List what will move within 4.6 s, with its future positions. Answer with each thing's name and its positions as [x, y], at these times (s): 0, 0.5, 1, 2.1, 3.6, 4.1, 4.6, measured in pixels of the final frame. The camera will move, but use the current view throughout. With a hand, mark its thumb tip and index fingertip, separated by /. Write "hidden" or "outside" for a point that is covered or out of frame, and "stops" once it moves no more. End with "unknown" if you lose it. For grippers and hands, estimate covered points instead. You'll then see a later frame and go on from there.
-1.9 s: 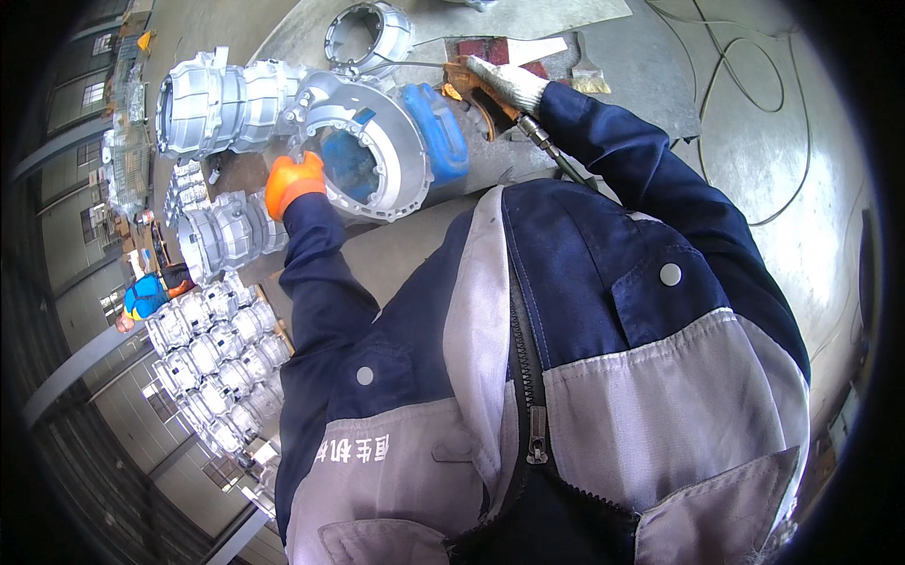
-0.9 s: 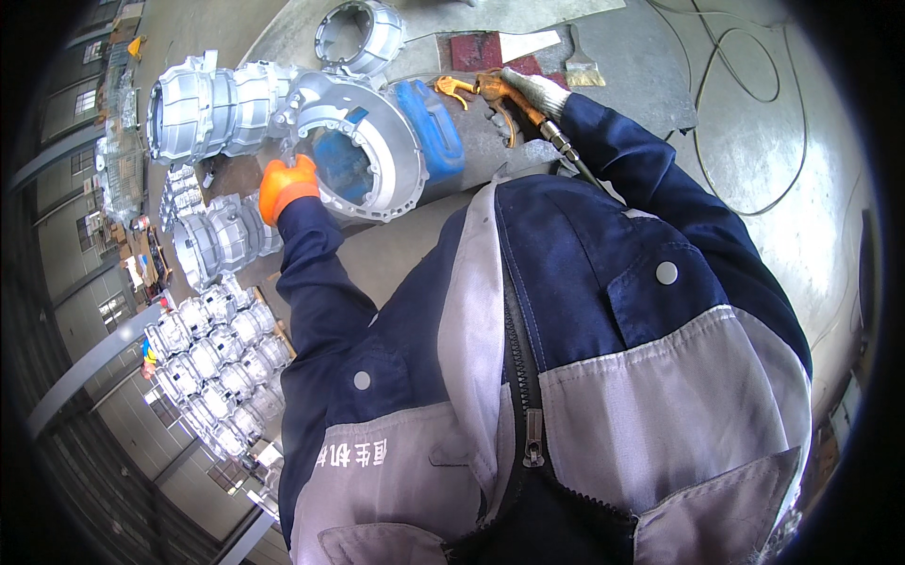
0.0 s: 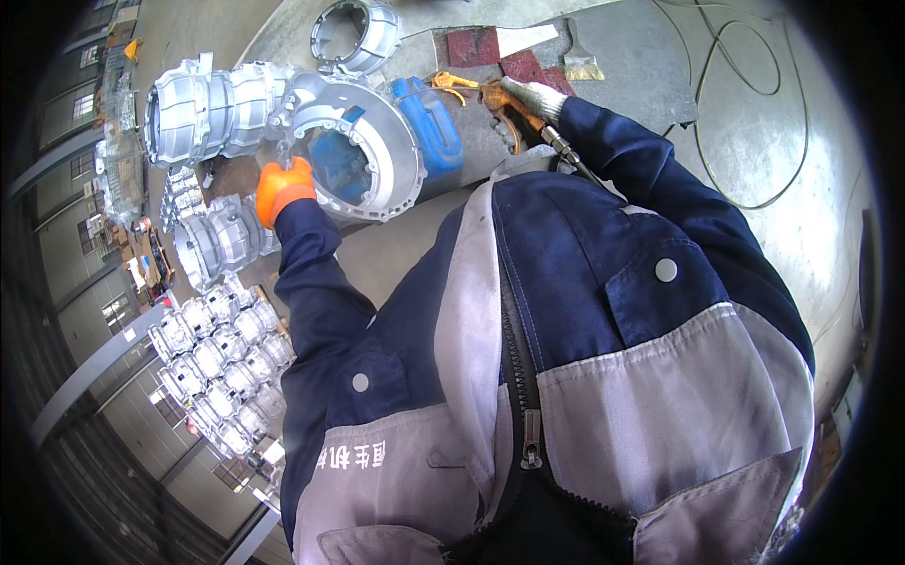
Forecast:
worn orange long-nozzle air blow gun: [512, 109] [532, 128] [535, 169] [557, 251] [496, 132] [524, 100] [528, 130]
left hand: [299, 160]/[281, 175] [299, 160]/[280, 175] [288, 150]/[275, 164] [294, 125]/[275, 144] [301, 166]/[289, 177] [286, 183]/[281, 184] [293, 200]/[285, 197]
right hand: [500, 81]/[495, 101] [524, 96]/[513, 120] [530, 138]/[518, 161] [562, 228]/[545, 238] [484, 95]/[478, 135] [526, 72]/[512, 97] [527, 98]/[511, 124]

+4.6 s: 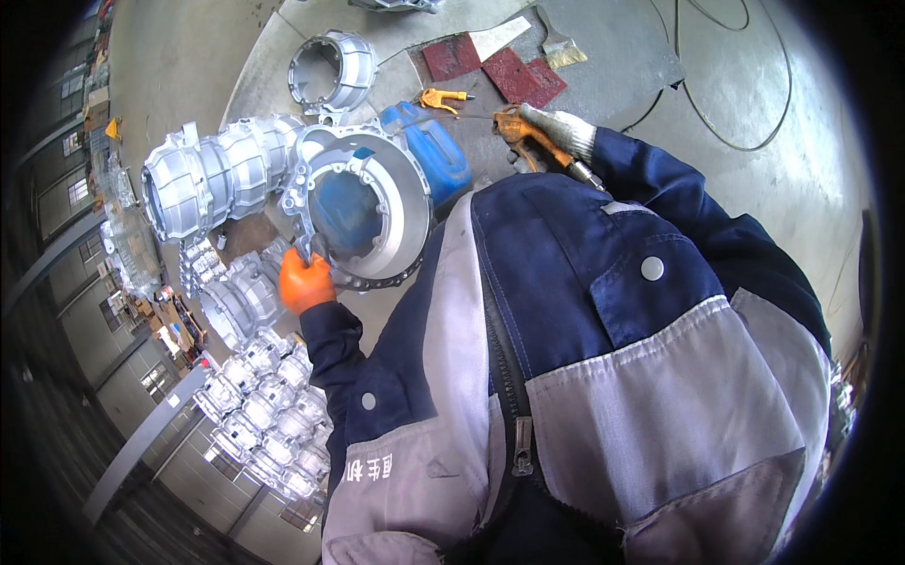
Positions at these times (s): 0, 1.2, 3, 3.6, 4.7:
right hand: [521, 105]/[512, 133] [519, 92]/[503, 117] [521, 96]/[505, 120] [513, 100]/[499, 125] [513, 103]/[502, 129]

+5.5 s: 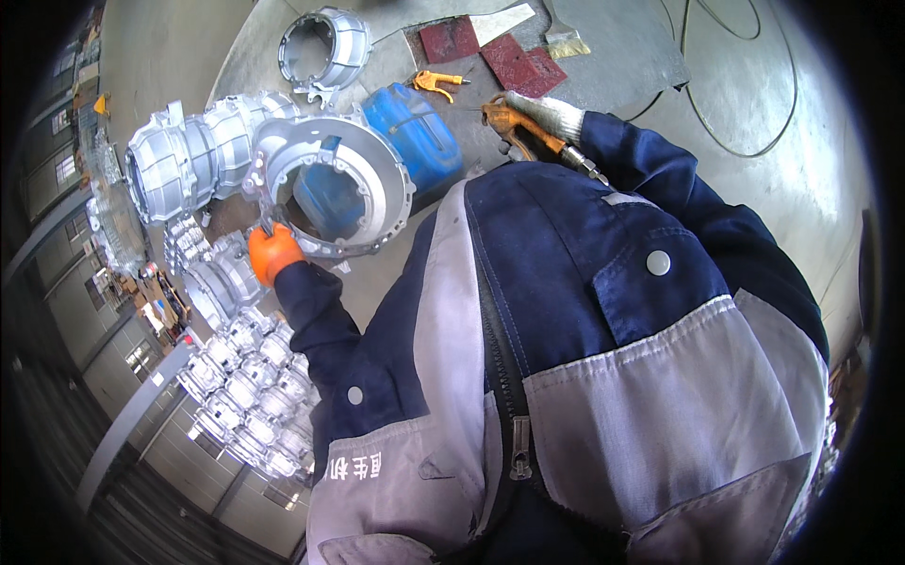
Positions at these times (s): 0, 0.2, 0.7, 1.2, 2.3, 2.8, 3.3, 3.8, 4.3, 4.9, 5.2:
worn orange long-nozzle air blow gun: [520, 129] [519, 129] [513, 131] [508, 126] [539, 148] [540, 153] [537, 151] [520, 145] [541, 153] [535, 158] [534, 160]
right hand: [506, 92]/[493, 117] [504, 95]/[493, 122] [498, 101]/[494, 129] [491, 90]/[480, 115] [513, 116]/[520, 151] [512, 122]/[515, 146] [515, 122]/[515, 144] [506, 117]/[505, 149] [523, 136]/[519, 152] [513, 127]/[514, 158] [513, 128]/[514, 158]

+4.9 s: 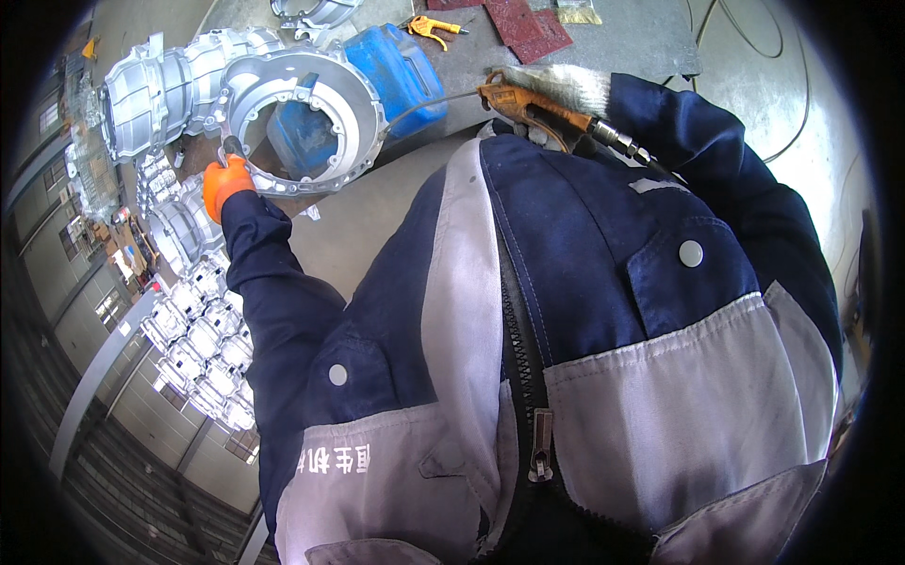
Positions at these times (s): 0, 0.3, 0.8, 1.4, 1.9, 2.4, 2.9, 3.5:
worn orange long-nozzle air blow gun: [532, 109] [530, 111] [536, 111] [535, 114] [534, 113] [532, 114] [527, 107] [514, 98]
right hand: [512, 71]/[508, 106] [512, 73]/[507, 107] [509, 72]/[501, 103] [509, 78]/[507, 107] [508, 73]/[502, 107] [505, 77]/[502, 112] [498, 75]/[498, 106] [500, 56]/[491, 89]

